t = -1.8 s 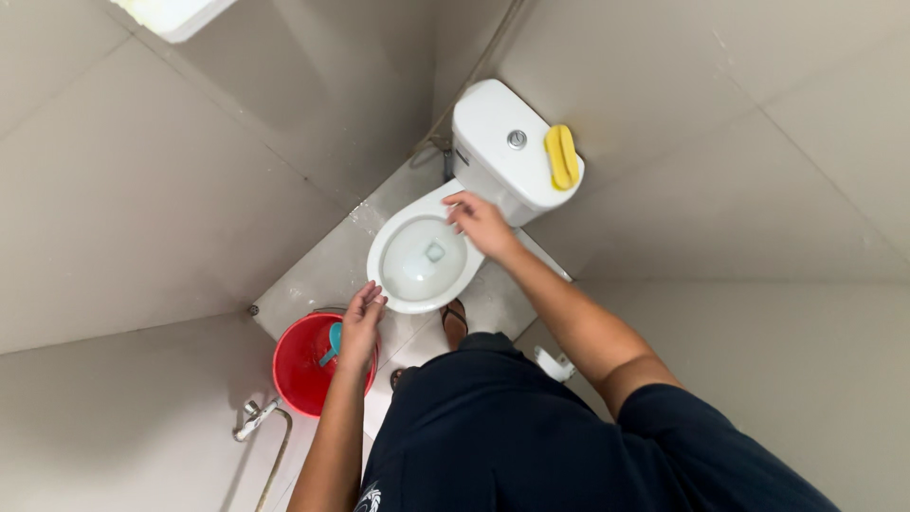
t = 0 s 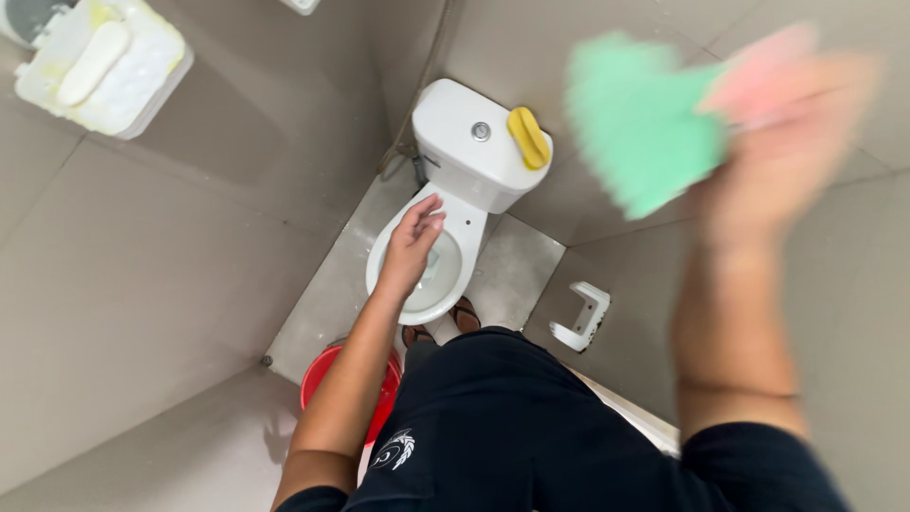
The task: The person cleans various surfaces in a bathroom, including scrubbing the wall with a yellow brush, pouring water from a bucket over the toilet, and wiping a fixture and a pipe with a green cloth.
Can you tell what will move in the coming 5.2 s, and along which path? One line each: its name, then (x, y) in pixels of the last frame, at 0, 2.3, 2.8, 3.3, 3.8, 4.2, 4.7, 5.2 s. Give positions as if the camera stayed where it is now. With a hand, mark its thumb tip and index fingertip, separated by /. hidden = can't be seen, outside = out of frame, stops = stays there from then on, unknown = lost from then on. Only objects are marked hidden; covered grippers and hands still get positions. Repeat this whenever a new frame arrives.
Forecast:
green and pink cloth: (657, 121) (528, 139) (420, 174) (323, 254) (317, 277) (328, 267) (321, 238) (347, 223)
metal bidet sprayer: hidden hidden (333, 177) (293, 261) (303, 243) (307, 241) (325, 259) (323, 254)
left hand: (440, 223)/(436, 198) outside (356, 212)/(336, 186) (331, 291)/(303, 269) (352, 287)/(341, 280) (353, 285)/(343, 276) (346, 280)/(331, 274) (338, 278)/(324, 275)
right hand: (758, 94)/(779, 99) (542, 137)/(524, 129) (432, 196)/(418, 176) (338, 263)/(329, 270) (292, 252)/(305, 269) (312, 246)/(332, 261) (286, 228)/(322, 234) (314, 200)/(307, 205)

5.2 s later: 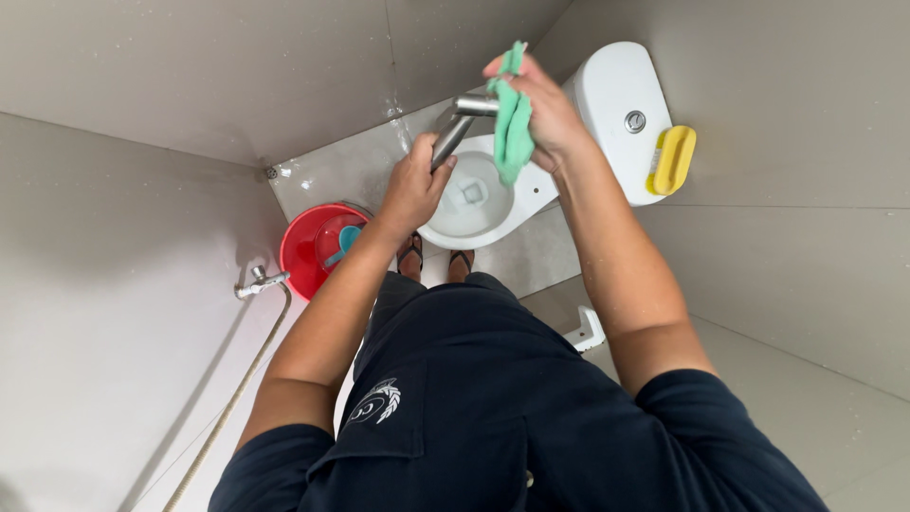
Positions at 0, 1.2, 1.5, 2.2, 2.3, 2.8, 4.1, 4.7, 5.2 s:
green and pink cloth: (510, 117) (470, 108) (539, 62) (481, 120) (506, 114) (486, 108) (460, 99) (546, 90) (558, 111)
metal bidet sprayer: (456, 127) (476, 140) (475, 101) (448, 63) (449, 65) (455, 72) (466, 65) (541, 70) (574, 89)
left hand: (452, 159)/(441, 146) (466, 156)/(459, 142) (469, 143)/(458, 130) (457, 114)/(454, 103) (455, 115)/(450, 107) (463, 126)/(463, 123) (460, 126)/(469, 90) (524, 114)/(549, 78) (575, 110)/(578, 84)
right hand: (504, 71)/(491, 70) (473, 117)/(499, 108) (578, 16)/(549, 26) (489, 114)/(482, 113) (522, 105)/(506, 91) (504, 81)/(492, 73) (467, 96)/(458, 77) (519, 116)/(547, 79) (539, 120)/(553, 110)

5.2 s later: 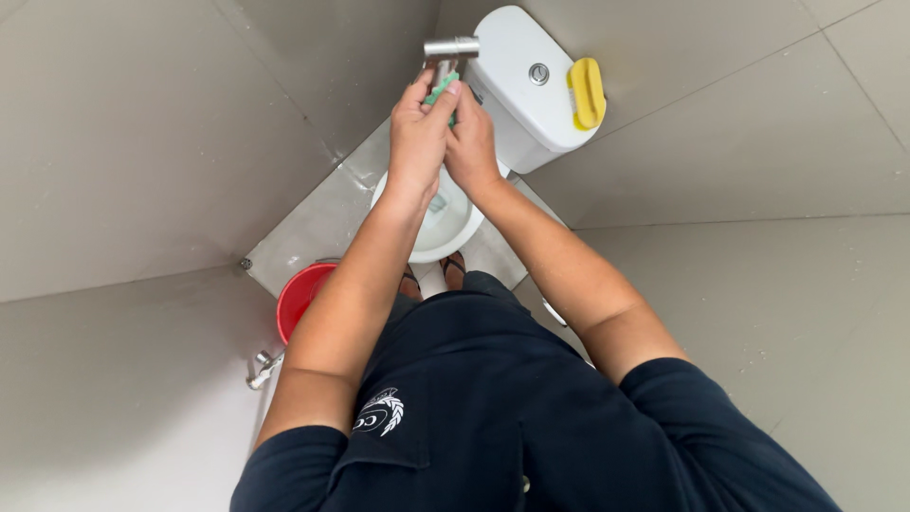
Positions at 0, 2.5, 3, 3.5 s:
green and pink cloth: (442, 91) (525, 60) (513, 76) (507, 104)
left hand: (453, 83)/(449, 60) (504, 28)/(509, 27) (490, 44)/(497, 44) (482, 71)/(491, 65)

